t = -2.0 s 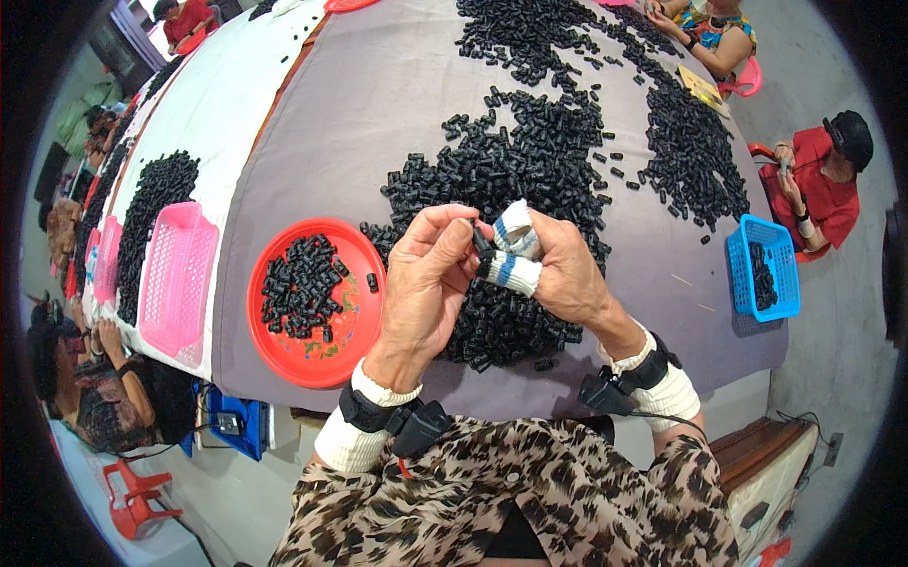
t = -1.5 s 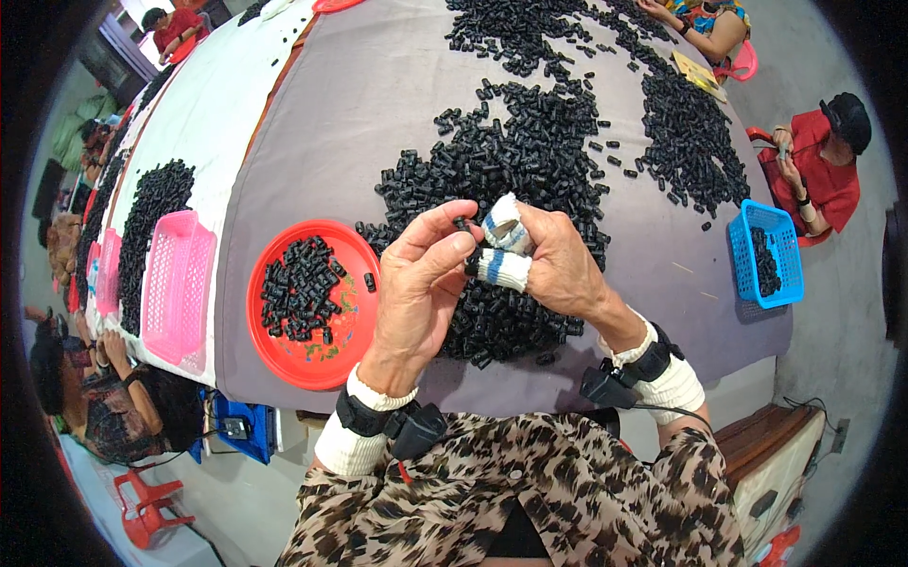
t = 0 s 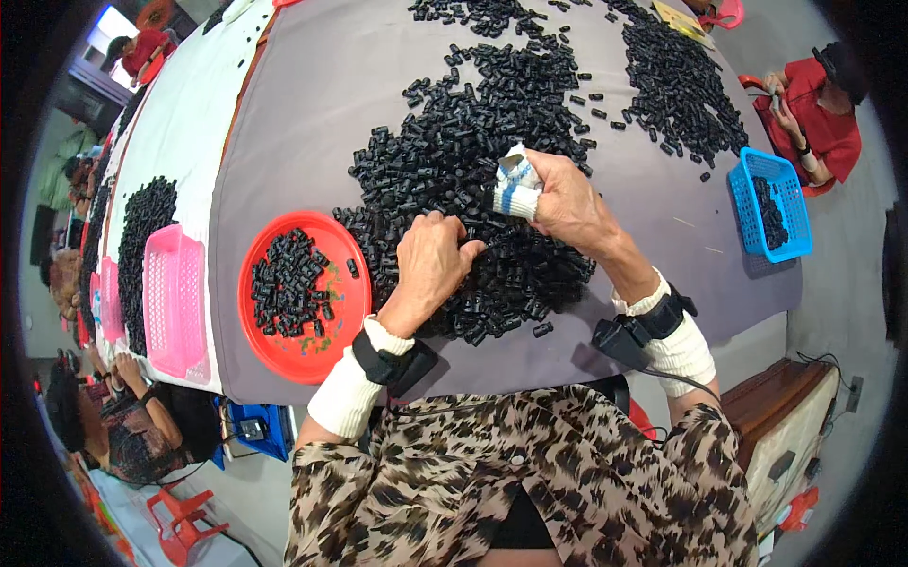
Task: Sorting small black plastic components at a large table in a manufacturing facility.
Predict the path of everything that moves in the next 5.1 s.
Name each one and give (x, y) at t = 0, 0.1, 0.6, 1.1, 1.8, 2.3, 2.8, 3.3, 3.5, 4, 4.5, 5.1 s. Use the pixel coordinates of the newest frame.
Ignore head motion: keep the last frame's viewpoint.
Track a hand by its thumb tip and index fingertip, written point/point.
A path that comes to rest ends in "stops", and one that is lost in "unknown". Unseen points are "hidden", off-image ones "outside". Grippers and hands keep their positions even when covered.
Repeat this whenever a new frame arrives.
small metal trimming blade with wrapped handle: (511, 166) (516, 165) (473, 172) (435, 167) (426, 185) (433, 195) (432, 185) (435, 195) (437, 202) (460, 180) (469, 180) (468, 189)
small black plastic component: hidden hidden (436, 202) (389, 196) (415, 210) (424, 219) (421, 212) (428, 217) (428, 219) (426, 204) (436, 198) (438, 205)
left hand: (476, 243)/(456, 237) (477, 237)/(462, 229) (426, 217)/(427, 197) (360, 190)/(381, 159) (386, 198)/(407, 168) (400, 203)/(418, 174) (395, 196)/(416, 170) (404, 199)/(424, 173) (408, 199)/(426, 176) (401, 195)/(415, 172) (404, 180)/(428, 158) (412, 189)/(425, 170)
right hand: (496, 191)/(509, 194) (503, 193)/(515, 194) (454, 208)/(457, 194) (416, 233)/(434, 192) (421, 243)/(444, 196) (424, 245)/(446, 203) (426, 248)/(451, 206) (430, 247)/(457, 210) (429, 245)/(459, 211) (438, 234)/(454, 198) (449, 223)/(464, 200) (448, 230)/(462, 205)

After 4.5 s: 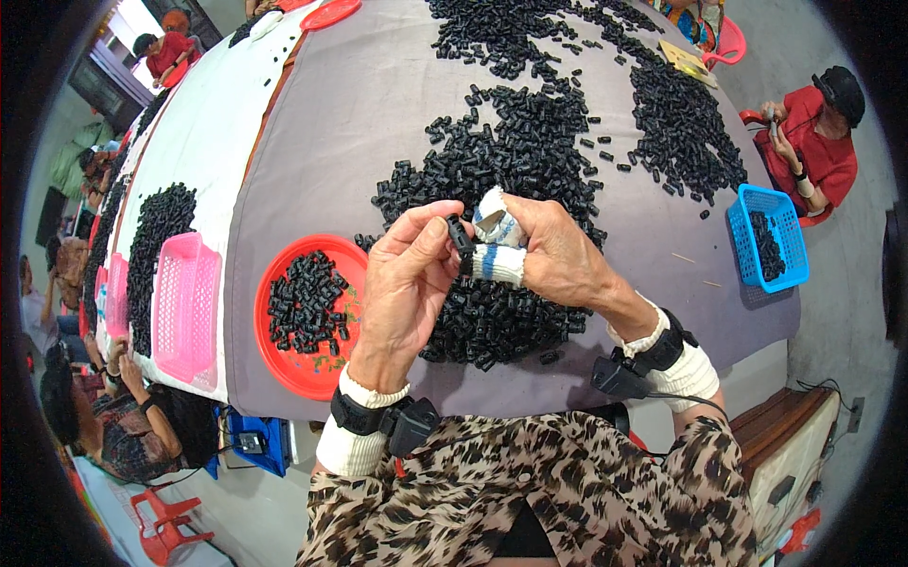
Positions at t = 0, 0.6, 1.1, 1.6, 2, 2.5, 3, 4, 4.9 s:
small metal trimming blade with wrapped handle: (490, 221) (488, 229) (483, 223) (463, 228) (460, 230) (456, 242) (460, 233) (502, 199) (458, 226)
small black plastic component: (460, 235) (461, 241) (456, 239) (459, 250) (457, 251) (452, 254) (454, 255) hidden hidden
left hand: (433, 218)/(453, 199) (439, 227)/(451, 210) (443, 240)/(452, 206) (442, 244)/(452, 212) (443, 245)/(452, 212) (437, 240)/(447, 214) (435, 245)/(450, 217) (458, 266)/(456, 254) (392, 242)/(411, 215)
right hand: (471, 258)/(484, 239) (470, 265)/(482, 243) (466, 260)/(480, 234) (457, 278)/(474, 240) (458, 277)/(473, 239) (459, 275)/(481, 250) (458, 283)/(476, 247) (510, 222)/(525, 220) (453, 269)/(471, 247)

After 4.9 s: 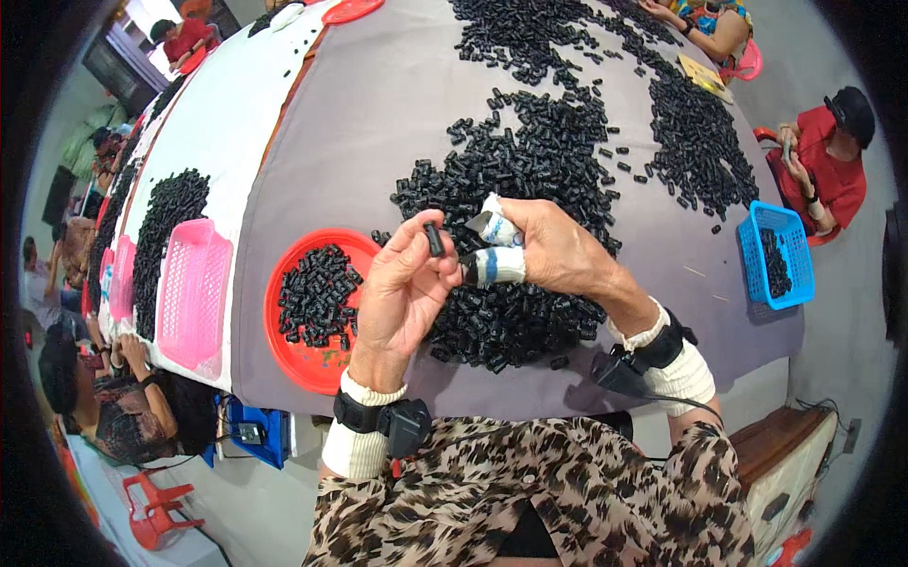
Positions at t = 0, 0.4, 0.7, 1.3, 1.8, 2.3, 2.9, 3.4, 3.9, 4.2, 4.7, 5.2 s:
small metal trimming blade with wrapped handle: (480, 223) (462, 224) (462, 227) (465, 244) (471, 231) (473, 236) (486, 232) (477, 241) (484, 223) (486, 220) (478, 228) (474, 232)
small black plastic component: (434, 240) (446, 243) (455, 247) (460, 258) (465, 251) (470, 256) (469, 249) (472, 258) (475, 242) (470, 241) (466, 249) (468, 253)
left hand: (413, 235)/(433, 209) (423, 238)/(444, 212) (433, 238)/(453, 210) (442, 241)/(460, 219) (445, 237)/(462, 217) (455, 242)/(467, 220) (448, 240)/(468, 217) (458, 240)/(472, 217) (460, 241)/(467, 213) (456, 241)/(466, 211) (445, 243)/(461, 213) (449, 244)/(460, 220)
right hand: (473, 265)/(491, 244) (457, 278)/(472, 247) (459, 277)/(478, 245) (458, 281)/(474, 250) (466, 284)/(487, 250) (472, 280)/(492, 255) (477, 279)/(496, 252) (477, 283)/(493, 259) (475, 272)/(495, 242) (477, 267)/(492, 240) (471, 275)/(491, 246) (470, 282)/(491, 250)

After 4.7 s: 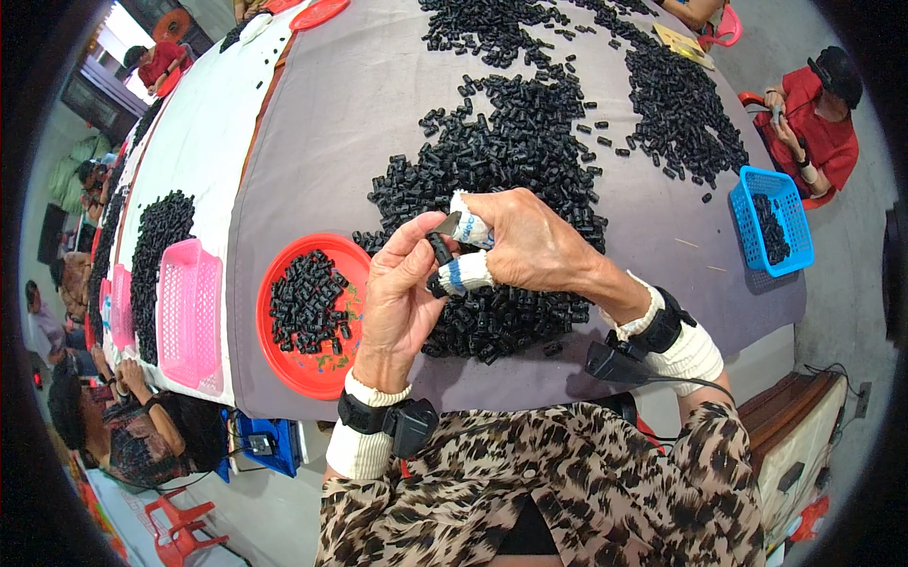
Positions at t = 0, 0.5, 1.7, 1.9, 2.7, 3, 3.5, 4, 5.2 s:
small metal trimming blade with wrapped handle: (450, 225) (447, 229) (500, 181) (523, 180) (511, 207) (492, 200) (472, 206) (478, 194) (455, 231)
small black plastic component: hidden hidden hidden hidden (481, 235) (430, 230) (435, 232) (444, 239) (448, 249)
left hand: (417, 243)/(432, 211) (422, 244)/(432, 218) (466, 255)/(459, 242) (483, 235)/(477, 216) (479, 246)/(475, 239) (423, 236)/(442, 220) (426, 240)/(437, 220) (425, 236)/(440, 205) (430, 237)/(442, 209)
right hand: (446, 273)/(466, 242) (446, 281)/(467, 246) (512, 205)/(518, 202) (531, 205)/(537, 203) (516, 231)/(523, 226) (487, 235)/(490, 221) (459, 240)/(452, 208) (470, 230)/(475, 207) (458, 277)/(468, 235)

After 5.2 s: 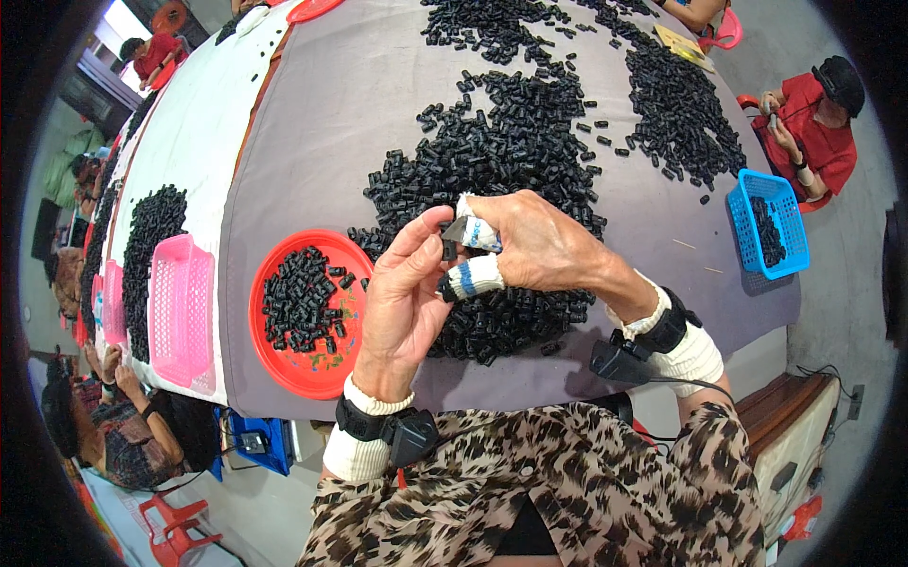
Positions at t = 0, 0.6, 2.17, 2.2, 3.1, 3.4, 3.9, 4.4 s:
small metal trimming blade with wrapped handle: (455, 230) (458, 241) (463, 255) (464, 254) (472, 223) (468, 228) (460, 237) (480, 189)
small black plastic component: (448, 248) (451, 259) (459, 269) (461, 271) (461, 246) (456, 252) (458, 258) (318, 256)
left hand: (430, 235)/(443, 207) (434, 245)/(452, 219) (444, 260)/(457, 231) (445, 259)/(457, 232) (446, 245)/(451, 214) (434, 253)/(444, 217) (440, 254)/(445, 222) (315, 267)/(311, 248)
right hand: (459, 277)/(468, 234) (457, 287)/(484, 249) (470, 291)/(489, 259) (470, 291)/(489, 259) (466, 274)/(485, 236) (464, 280)/(481, 243) (466, 280)/(481, 249) (484, 213)/(500, 205)

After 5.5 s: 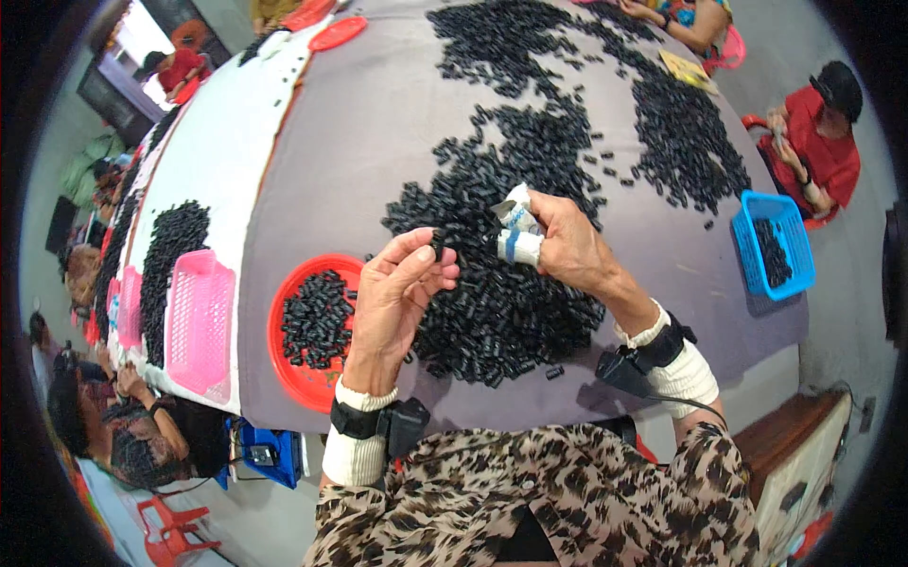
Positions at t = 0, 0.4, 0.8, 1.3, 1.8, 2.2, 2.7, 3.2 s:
small metal trimming blade with wrapped handle: (504, 208) (438, 206) (441, 223) (438, 231) (442, 239) (448, 245) (457, 243) (455, 247)
small black plastic component: (438, 244) (425, 246) (409, 245) (431, 252) (440, 260) (445, 264) stops
left hand: (426, 249)/(432, 233) (401, 251)/(414, 226) (385, 243)/(409, 212) (403, 243)/(423, 216) (417, 247)/(437, 222) (423, 253)/(439, 227) (428, 251)/(447, 225) (430, 255)/(449, 230)
right hand: (497, 245)/(499, 227) (429, 246)/(432, 222) (430, 284)/(449, 239) (439, 284)/(458, 250) (441, 289)/(465, 255) (448, 286)/(467, 259) (457, 297)/(467, 266) (455, 299)/(468, 269)

